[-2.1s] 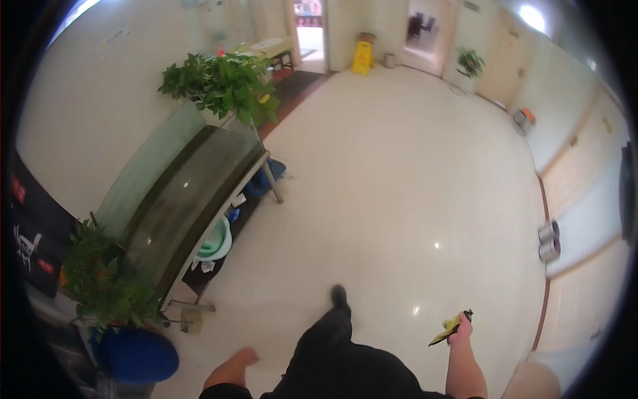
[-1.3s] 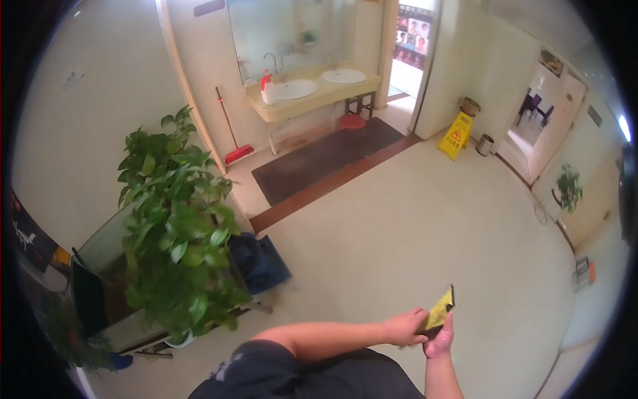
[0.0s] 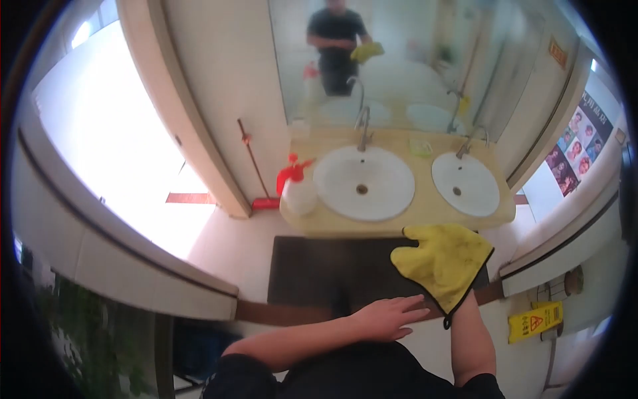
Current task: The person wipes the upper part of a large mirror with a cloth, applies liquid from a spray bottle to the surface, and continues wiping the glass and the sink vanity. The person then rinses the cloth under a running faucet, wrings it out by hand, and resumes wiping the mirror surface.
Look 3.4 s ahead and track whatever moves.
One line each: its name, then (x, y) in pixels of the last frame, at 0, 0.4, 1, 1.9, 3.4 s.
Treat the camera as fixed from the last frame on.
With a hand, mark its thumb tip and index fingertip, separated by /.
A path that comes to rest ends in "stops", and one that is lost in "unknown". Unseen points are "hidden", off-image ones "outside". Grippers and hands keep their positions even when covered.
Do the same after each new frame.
yellow and grey cleaning cloth: (444, 263) (503, 116) (449, 4) outside outside
left hand: (408, 333)/(427, 312) (382, 198)/(387, 184) (283, 161)/(279, 158) (293, 146)/(290, 142) (279, 166)/(277, 165)
right hand: (461, 243)/(443, 234) (519, 89)/(510, 82) outside outside outside

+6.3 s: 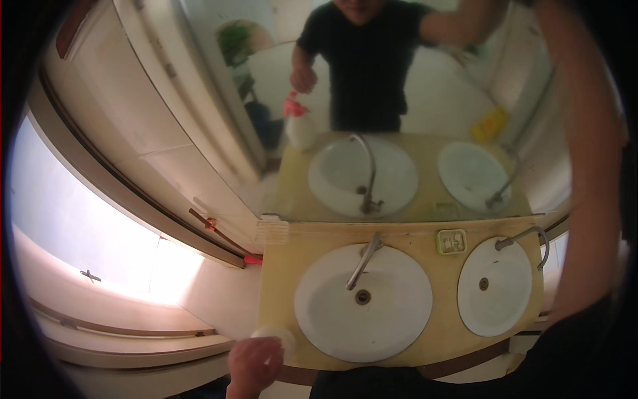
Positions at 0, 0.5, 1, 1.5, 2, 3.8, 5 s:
yellow and grey cleaning cloth: hidden (414, 187) (528, 93) (490, 100) (556, 114) (588, 78) (530, 209)
left hand: (279, 350)/(277, 345) (325, 375)/(323, 369) (354, 356)/(353, 349) (358, 365)/(358, 361) (388, 379)/(386, 375) (496, 342)/(492, 341) (513, 335)/(508, 334)

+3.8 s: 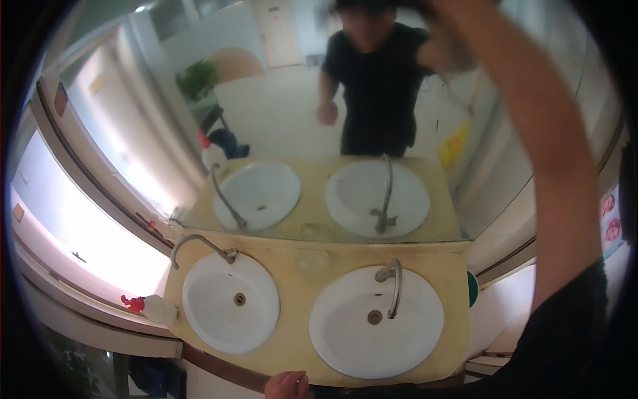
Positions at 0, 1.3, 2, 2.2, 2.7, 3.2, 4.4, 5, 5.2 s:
yellow and grey cleaning cloth: (399, 5) (429, 234) (452, 232) (462, 231) (534, 21) (450, 241) (369, 385) (341, 369) (331, 366)
left hand: (303, 378)/(301, 375) (338, 384)/(334, 380) (355, 366)/(352, 364) (351, 371)/(347, 369) (357, 355)/(355, 353) (332, 377)/(331, 374) (296, 383)/(313, 362) (292, 370)/(296, 356) (283, 374)/(285, 354)
right hand: outside (426, 243)/(423, 229) (451, 236)/(442, 224) (460, 237)/(456, 227) unknown

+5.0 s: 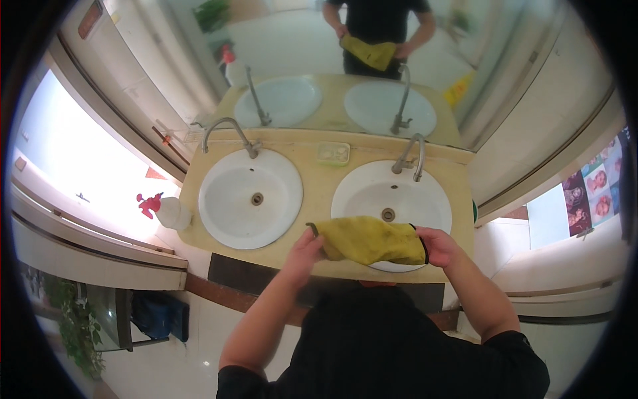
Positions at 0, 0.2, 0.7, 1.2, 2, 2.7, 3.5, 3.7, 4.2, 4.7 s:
yellow and grey cleaning cloth: (369, 240) (365, 225) (334, 208) (284, 226) (253, 207) (205, 190) outside outside outside hidden
left hand: (322, 240)/(326, 226) (316, 239)/(318, 217) (255, 216)/(262, 212) (214, 242)/(216, 229) (205, 226)/(217, 221) (210, 210)/(213, 203) (137, 213)/(134, 203) (137, 206)/(134, 198) (138, 192)/(137, 185) (140, 195)/(138, 189)
right hand: (416, 231)/(401, 227) (419, 209)/(407, 196) (417, 165)/(405, 158) (359, 165)/(344, 167) (303, 160)/(292, 167) (216, 190)/(217, 186) outside unknown

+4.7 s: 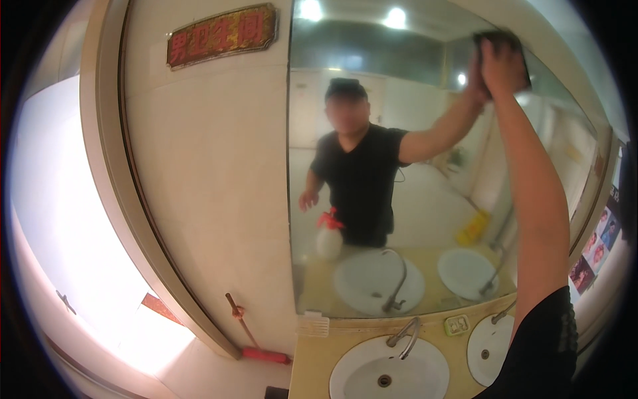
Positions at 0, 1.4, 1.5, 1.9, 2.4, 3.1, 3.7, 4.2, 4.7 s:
yellow and grey cleaning cloth: (504, 62) (380, 280) (400, 203) (410, 262) (405, 337) (369, 379) (421, 366) (404, 347) (423, 352)
left hand: outside outside outside outside outside (418, 345)/(402, 340) (421, 332)/(413, 335) outside outside
right hand: (484, 43)/(504, 40) (394, 283)/(376, 287) (400, 213)/(385, 205) (417, 274)/(403, 269) (413, 345)/(410, 337) (389, 363)/(375, 364) (429, 359)/(424, 358) (393, 360)/(397, 340) (413, 362)/(420, 344)

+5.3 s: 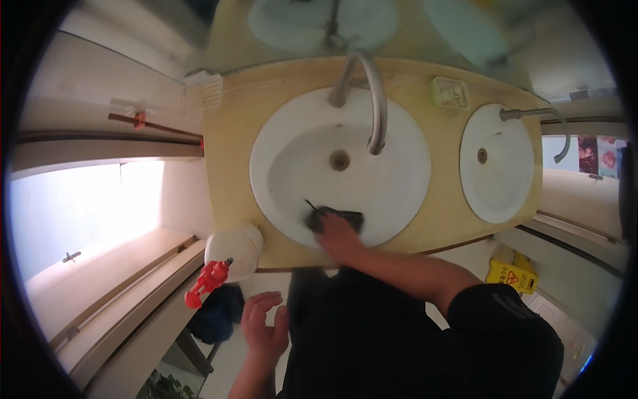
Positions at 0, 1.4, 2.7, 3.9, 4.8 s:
yellow and grey cleaning cloth: (334, 220) (299, 221) (246, 123) (437, 177) (415, 204)
white spray bottle with red pump: (227, 261) (219, 266) (168, 284) (206, 236) (206, 236)
left hand: (283, 308)/(279, 302) (218, 288)/(205, 281) (175, 307)/(163, 305) (199, 283)/(195, 276) (268, 311)/(264, 307)
right hand: (317, 237)/(322, 216) (302, 242)/(287, 223) (226, 135)/(240, 106) (420, 179)/(434, 161) (415, 216)/(406, 202)

